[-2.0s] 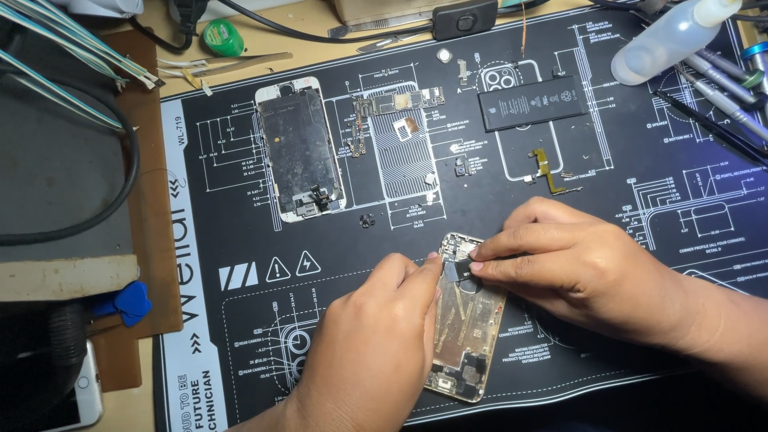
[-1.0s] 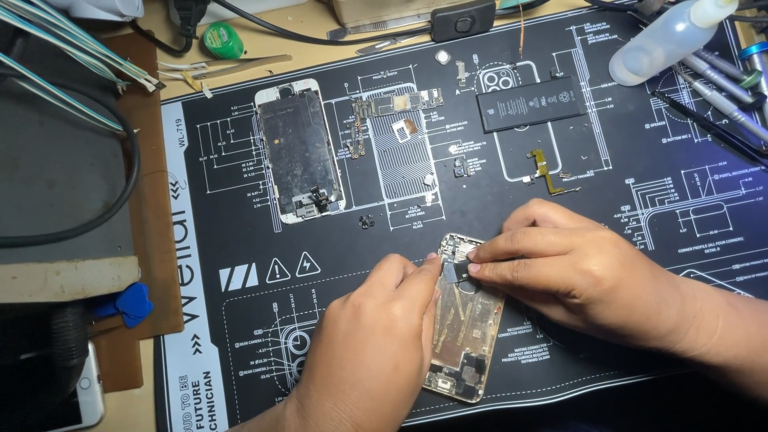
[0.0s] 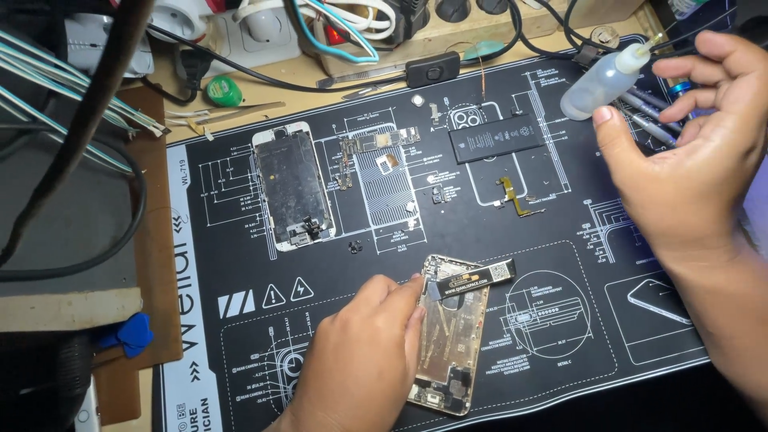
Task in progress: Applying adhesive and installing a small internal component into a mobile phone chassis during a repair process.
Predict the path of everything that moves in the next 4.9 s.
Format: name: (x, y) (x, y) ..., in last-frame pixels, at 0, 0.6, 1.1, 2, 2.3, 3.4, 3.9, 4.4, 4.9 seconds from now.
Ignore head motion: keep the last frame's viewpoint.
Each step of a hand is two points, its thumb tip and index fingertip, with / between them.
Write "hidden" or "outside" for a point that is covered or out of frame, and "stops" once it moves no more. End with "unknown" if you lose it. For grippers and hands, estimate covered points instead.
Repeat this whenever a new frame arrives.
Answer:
translucent needle-tip squeeze bottle: (604, 82) (592, 105) (546, 244) (492, 267) (487, 267) (476, 273) (479, 272) (543, 199) (591, 99)
left hand: (416, 316)/(420, 279) (417, 316)/(422, 279) (407, 323)/(394, 336) (410, 317)/(404, 324) (412, 318)/(405, 322) (416, 324)/(405, 328) stops
right hand: (605, 108)/(704, 43) (579, 115)/(621, 82) (535, 255)/(543, 210) (501, 273)/(484, 245) (497, 276)/(473, 246) (495, 279)/(469, 256) (496, 281)/(474, 252) (540, 214)/(567, 173) (585, 119)/(639, 77)

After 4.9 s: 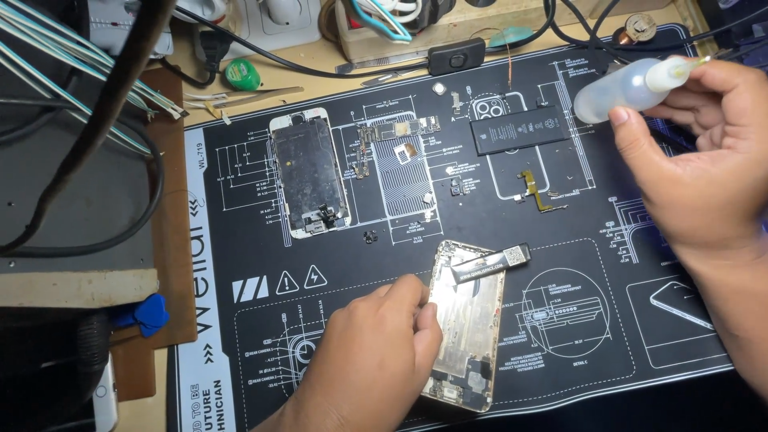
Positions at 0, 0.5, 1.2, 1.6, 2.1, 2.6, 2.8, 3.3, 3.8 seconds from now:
flat metal pry tool: (487, 264) (487, 264) (482, 267) (471, 268) (469, 272) (468, 274) (458, 294) (471, 279) (472, 272)
translucent needle-tip squeeze bottle: (626, 90) (613, 76) stops
right hand: (615, 112)/(678, 68) (609, 92)/(659, 37) (504, 281)/(489, 244) (515, 278)/(482, 262) (518, 276)/(482, 261) (519, 285)/(480, 264) (509, 297)/(472, 278) (529, 282)/(488, 266) (523, 274)/(487, 257)

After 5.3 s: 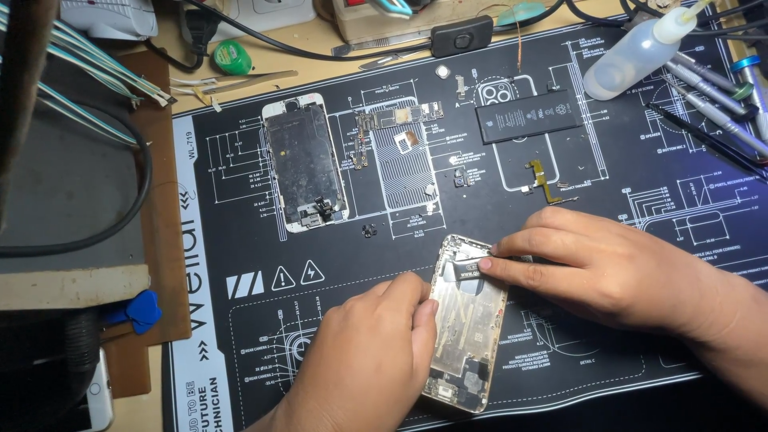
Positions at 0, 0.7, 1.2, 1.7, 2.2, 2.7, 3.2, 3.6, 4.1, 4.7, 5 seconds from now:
gold phone chassis: (466, 324) (465, 315) (464, 315) (464, 315) (467, 315) (480, 320) (473, 321) (475, 319) (487, 322) (490, 327) (490, 328)
flat metal pry tool: (470, 269) (473, 267) (478, 266) (482, 262) (594, 226) (588, 289) (573, 288) (750, 214) outside (654, 160) (631, 160)
small black flex cable: hidden hidden hidden hidden (458, 275) (489, 274) (523, 273) (637, 175) (679, 149) (611, 147) (591, 147)
left hand: (426, 310)/(420, 315) (434, 301)/(430, 281) (442, 285)/(431, 293) (437, 293)/(435, 281) (435, 286)/(436, 280) (487, 289)/(488, 290) (503, 304)/(463, 279) (511, 373)/(454, 277) (476, 371)/(494, 282) (469, 375)/(504, 300) (470, 377)/(501, 301)
right hand: (527, 278)/(488, 259) (531, 281)/(490, 259) (539, 280)/(497, 257) (539, 280)/(504, 258) (595, 232)/(580, 223) (536, 303)/(518, 264) (527, 290)/(532, 279) (647, 170)/(656, 161) (695, 150)/(711, 141) (642, 155)/(618, 147) (640, 160)/(612, 142)

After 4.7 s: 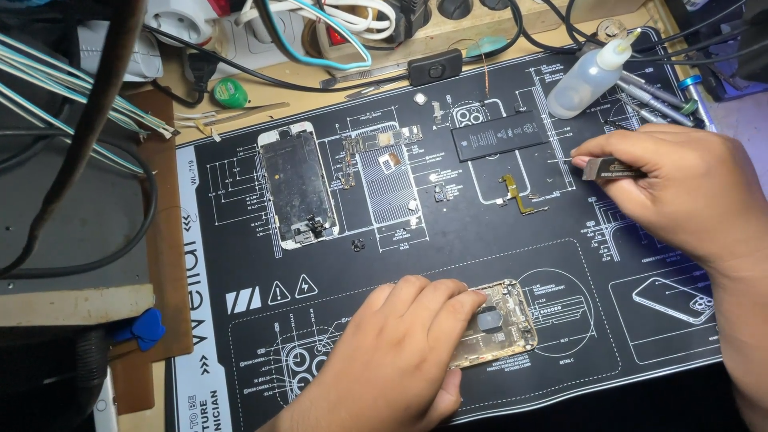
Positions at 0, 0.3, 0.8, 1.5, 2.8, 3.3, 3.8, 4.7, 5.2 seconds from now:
gold phone chassis: (468, 326) (468, 328) (465, 326) (456, 331) (474, 339) (466, 344) (463, 343) (452, 333) (451, 337)
flat metal pry tool: (612, 169) (596, 170) (667, 154) (587, 227) hidden hidden (610, 241) (512, 277) (479, 288)
left hand: (451, 372)/(479, 300) (453, 375)/(477, 302) (451, 373)/(460, 302) (448, 371)/(450, 284) (472, 300)/(469, 314) (482, 317)/(478, 304) (469, 318)/(476, 306) (460, 306)/(461, 294) (435, 304)/(451, 294)
right hand: (601, 166)/(579, 159) (603, 170)/(577, 154) (670, 167)/(648, 157) (584, 241)/(585, 234) (504, 286)/(495, 304) (501, 307)/(492, 302) (597, 223)/(607, 207) (532, 292)/(499, 266) (493, 305)/(484, 285)

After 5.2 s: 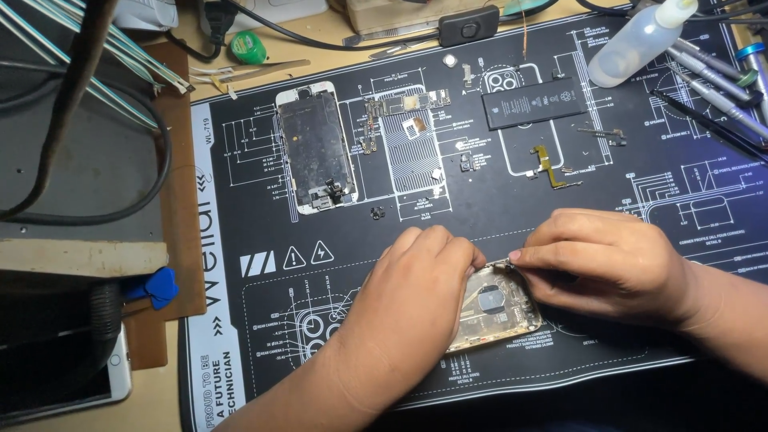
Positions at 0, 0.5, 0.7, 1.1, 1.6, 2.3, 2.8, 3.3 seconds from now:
flat metal pry tool: (508, 262) (501, 264) (499, 264) (496, 266) (495, 260) (494, 259) (496, 277) (491, 278)
right hand: (521, 279)/(513, 258) (519, 284)/(511, 261) (516, 283)/(508, 262) (516, 289)/(504, 266) (511, 264)/(503, 253) (510, 262)/(500, 254) (524, 290)/(508, 269) (533, 293)/(504, 272)

